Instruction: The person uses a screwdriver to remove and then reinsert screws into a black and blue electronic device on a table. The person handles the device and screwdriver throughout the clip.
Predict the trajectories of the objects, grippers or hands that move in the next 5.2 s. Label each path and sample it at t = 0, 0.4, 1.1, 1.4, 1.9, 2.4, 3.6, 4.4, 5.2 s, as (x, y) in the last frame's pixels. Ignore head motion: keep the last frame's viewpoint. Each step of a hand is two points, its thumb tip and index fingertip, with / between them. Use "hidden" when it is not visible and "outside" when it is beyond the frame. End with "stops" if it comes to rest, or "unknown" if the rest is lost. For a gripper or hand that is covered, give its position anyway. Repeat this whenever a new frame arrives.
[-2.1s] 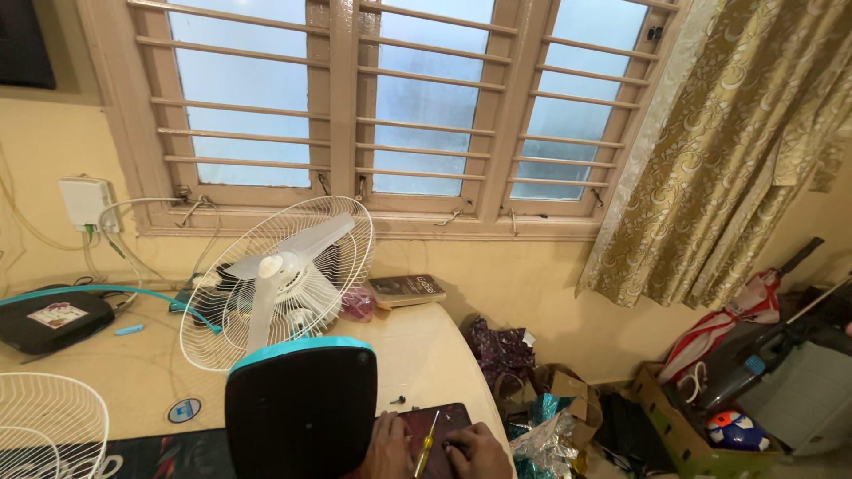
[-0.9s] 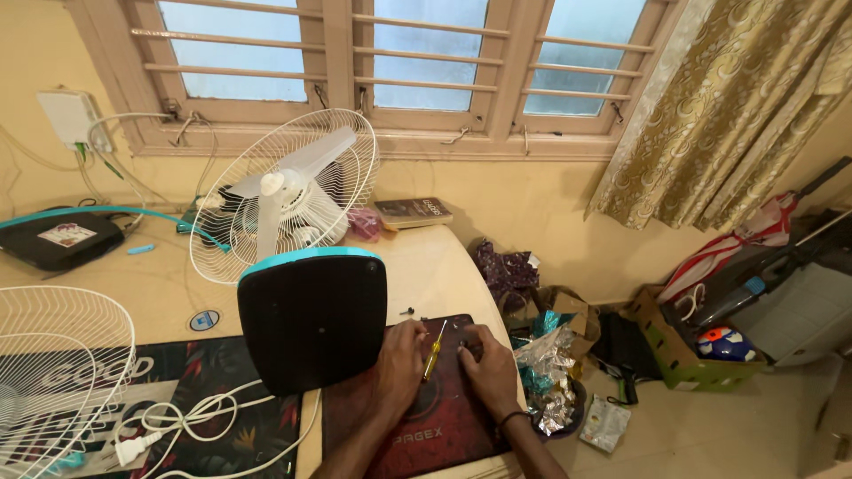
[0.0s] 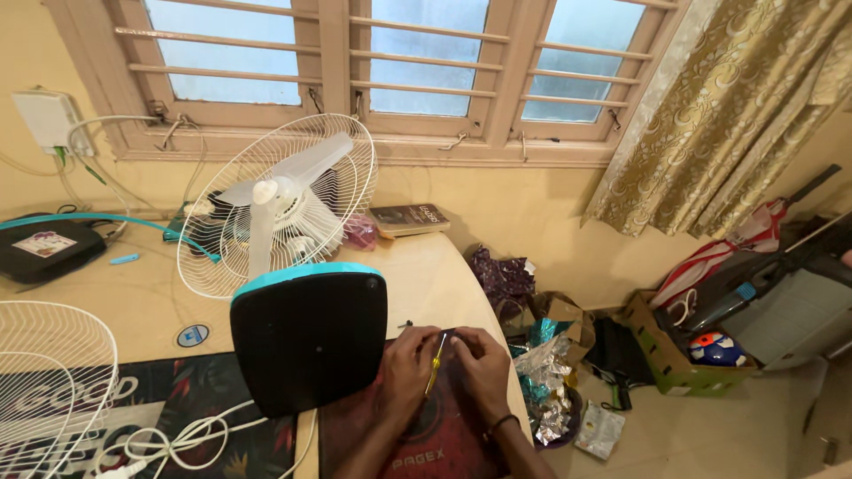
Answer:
left hand: (433, 338)/(435, 333) (435, 344)/(431, 333) (443, 351)/(431, 350) (447, 337)/(436, 339) (446, 335)/(437, 335) (448, 338)/(437, 335) (447, 340)/(441, 338) (447, 348)/(442, 344) (439, 338)/(443, 343)
right hand: (456, 340)/(458, 332) (466, 339)/(467, 328) (467, 339)/(466, 334) (466, 339)/(467, 334) (462, 340)/(462, 335) (460, 342)/(459, 336) (455, 346)/(450, 336) (451, 349)/(447, 342) (447, 351)/(445, 346)

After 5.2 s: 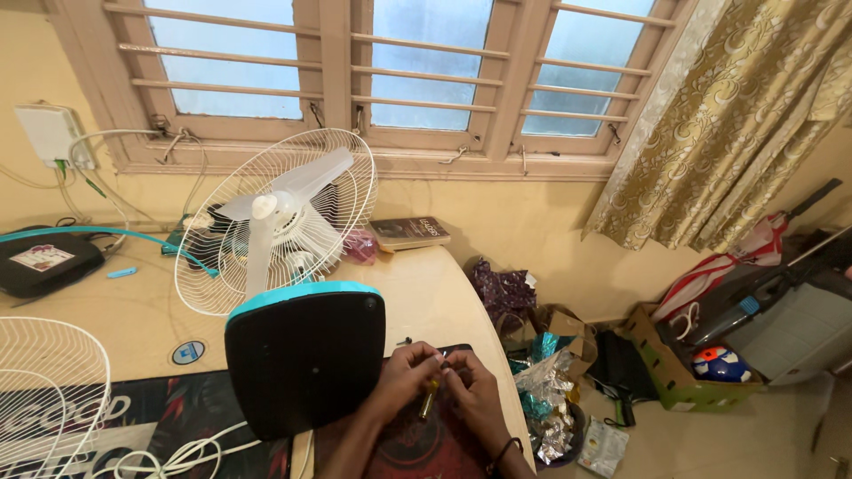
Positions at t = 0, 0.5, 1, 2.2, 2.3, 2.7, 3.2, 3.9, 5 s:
table fan with black and blue base: (304, 311) (304, 311) (304, 311) (304, 311) (304, 311) (304, 311) (317, 325) stops
small metal screw: (442, 363) (441, 362) hidden (364, 374) (358, 374) (328, 380) (275, 360) (256, 358) (260, 363)
left hand: (438, 357)/(442, 363) (437, 358)/(441, 363) (432, 366)/(436, 372) (221, 406)/(196, 388) (205, 399)/(169, 380) (262, 386)/(192, 307) (274, 372)/(249, 307) (284, 365)/(273, 312) (276, 366)/(252, 317)
right hand: (446, 371)/(444, 367) (448, 374)/(445, 366) (446, 380)/(442, 370) (366, 387)/(365, 375) (362, 389)/(361, 377) (332, 396)/(329, 385) (280, 371)/(279, 362) (262, 366)/(264, 350) (266, 373)/(265, 359)

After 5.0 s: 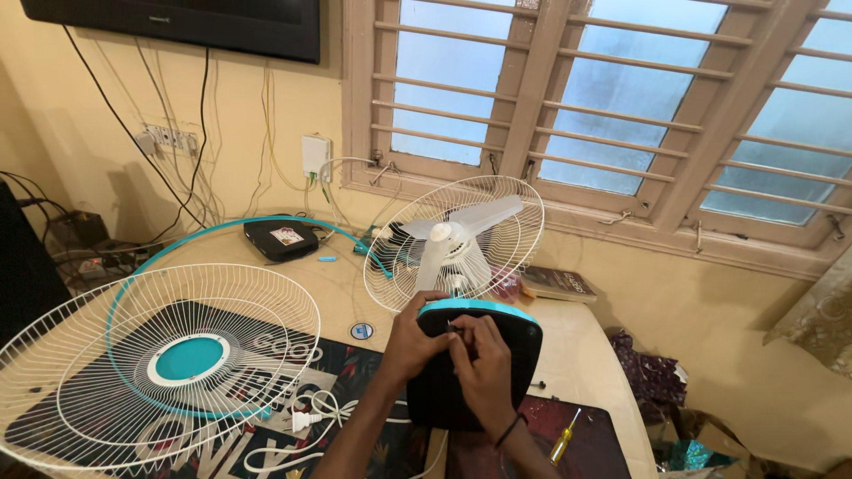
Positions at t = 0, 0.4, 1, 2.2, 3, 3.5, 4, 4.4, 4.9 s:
left hand: (455, 336)/(445, 297) (457, 334)/(445, 301) (450, 330)/(444, 303) (454, 328)/(447, 301) (430, 317)/(445, 296) (428, 314)/(436, 295) (425, 316)/(424, 296) (426, 319)/(422, 297) (423, 319)/(416, 297)
right hand: (454, 336)/(454, 326) (445, 334)/(447, 320) (438, 332)/(440, 321) (432, 322)/(453, 331) (434, 321)/(453, 335) (444, 340)/(461, 349) (569, 374)/(578, 385) (574, 413)/(582, 415) (559, 430)/(589, 436)

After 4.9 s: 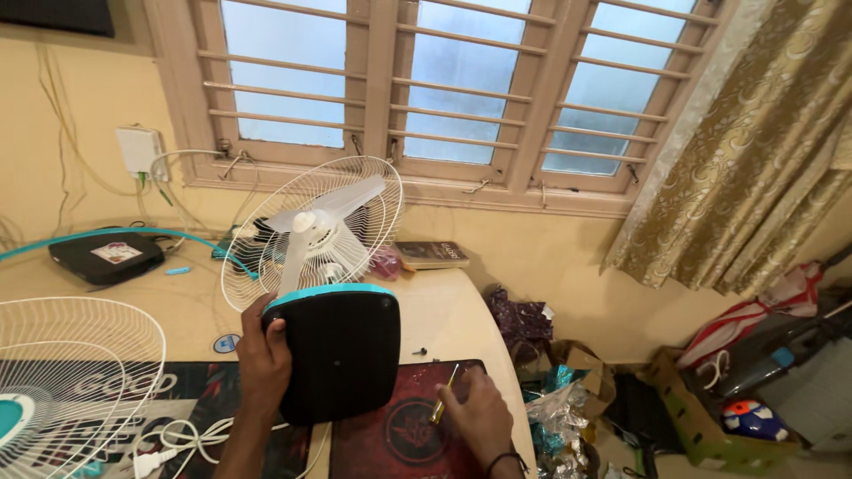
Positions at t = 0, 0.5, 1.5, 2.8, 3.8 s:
yellow-handled screwdriver: (443, 397) (444, 386) (426, 351) (299, 366) (301, 366)
left hand: (278, 315)/(268, 294) (279, 314)/(270, 292) (282, 315)/(272, 290) (285, 320)/(281, 305) (295, 325)/(279, 311)
right hand: (440, 387)/(467, 384) (437, 390)/(451, 374) (432, 354)/(433, 340) (320, 373)/(325, 352) (323, 373)/(322, 345)

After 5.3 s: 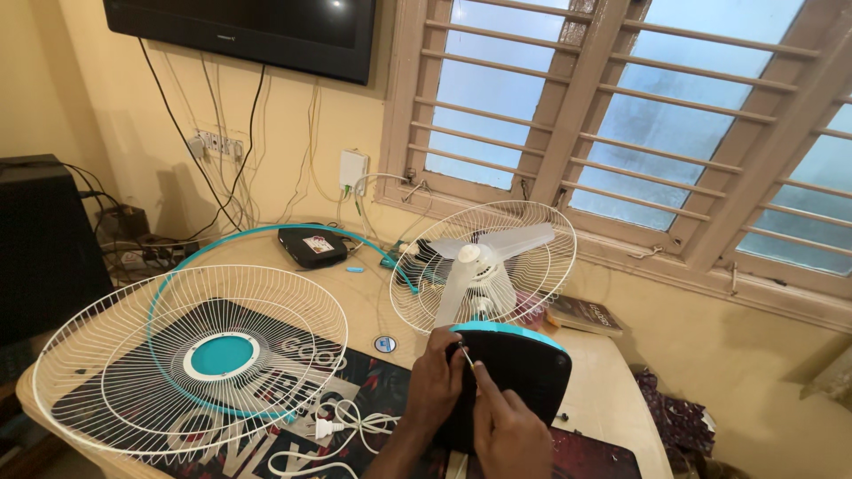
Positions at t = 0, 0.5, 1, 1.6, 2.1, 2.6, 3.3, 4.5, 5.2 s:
yellow-handled screwdriver: (474, 369) (471, 368) (472, 367) (471, 368) (468, 383) (475, 387) (478, 373) (471, 383) (477, 375)
left hand: (462, 351)/(452, 334) (461, 352)/(452, 336) (459, 352)/(450, 336) (468, 352)/(458, 318) (465, 349)/(458, 320) (467, 349)/(460, 319) (466, 349)/(460, 321) (467, 349)/(458, 323) (468, 349)/(462, 328)
right hand: (480, 397)/(478, 361) (475, 400)/(470, 359) (478, 397)/(474, 358) (477, 396)/(474, 359) (478, 393)/(465, 383) (487, 394)/(476, 388) (485, 395)/(486, 372) (484, 391)/(464, 383) (482, 395)/(487, 375)

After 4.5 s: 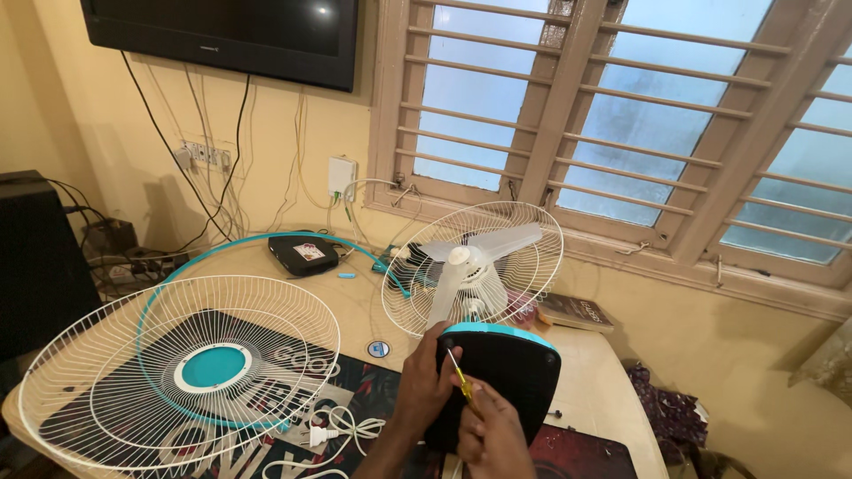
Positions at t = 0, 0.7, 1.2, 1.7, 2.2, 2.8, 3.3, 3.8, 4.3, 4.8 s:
right hand: (476, 390)/(456, 383) (473, 394)/(477, 373) (472, 394)/(477, 371) (466, 396)/(472, 368) (467, 382)/(470, 376) (469, 399)/(472, 370) (467, 395)/(469, 365) (478, 394)/(460, 377) (477, 399)/(479, 389) (478, 407)/(484, 383)

